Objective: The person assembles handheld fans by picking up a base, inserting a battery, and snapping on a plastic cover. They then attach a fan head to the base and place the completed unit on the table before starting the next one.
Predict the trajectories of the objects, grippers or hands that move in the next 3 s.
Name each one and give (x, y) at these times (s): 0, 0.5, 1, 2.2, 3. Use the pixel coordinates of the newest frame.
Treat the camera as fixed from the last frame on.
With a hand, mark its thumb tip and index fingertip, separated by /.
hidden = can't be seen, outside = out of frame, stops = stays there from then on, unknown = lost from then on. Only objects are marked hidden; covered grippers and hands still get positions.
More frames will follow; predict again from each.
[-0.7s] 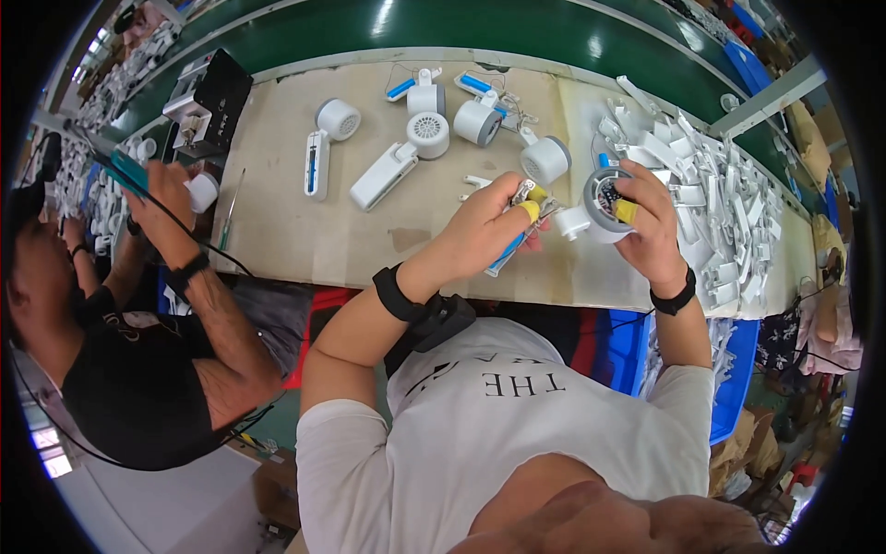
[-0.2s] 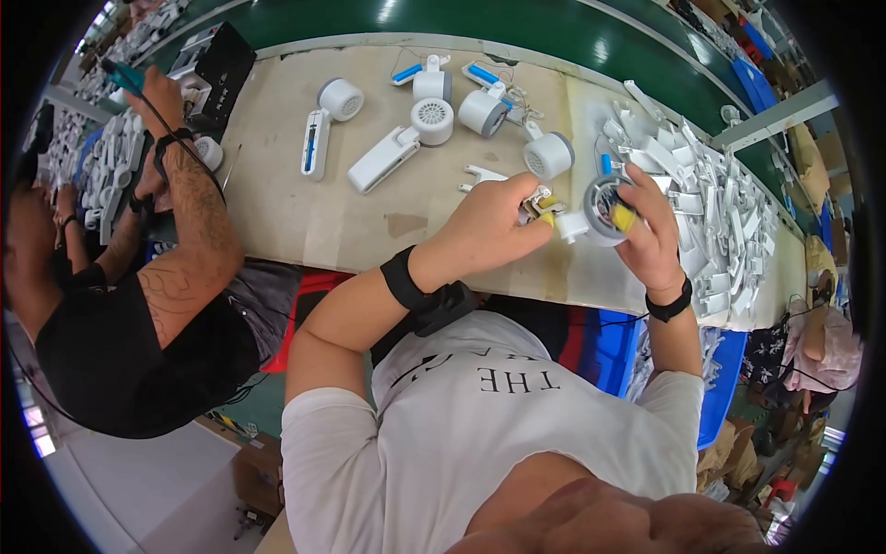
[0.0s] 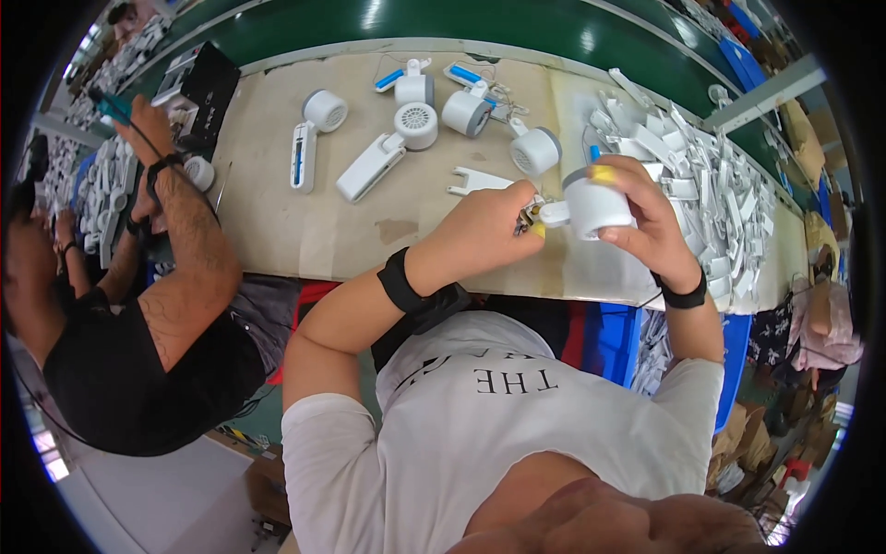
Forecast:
white round fan head: (595, 205) (563, 224) (511, 140) (465, 153) (354, 124)
white fan base with blue battery: (529, 217) (533, 222) (538, 226) (510, 185) hidden
white plastic handle cover: hidden hidden (676, 189) (520, 191) hidden
left hand: (534, 235)/(526, 207) (525, 253)/(523, 243) (512, 184)/(530, 177) (507, 176)/(502, 158) (368, 148)/(353, 123)
right hand: (600, 241)/(598, 170) (563, 233)/(553, 191) (686, 199)/(688, 182) (521, 206)/(537, 150) (506, 198)/(520, 170)

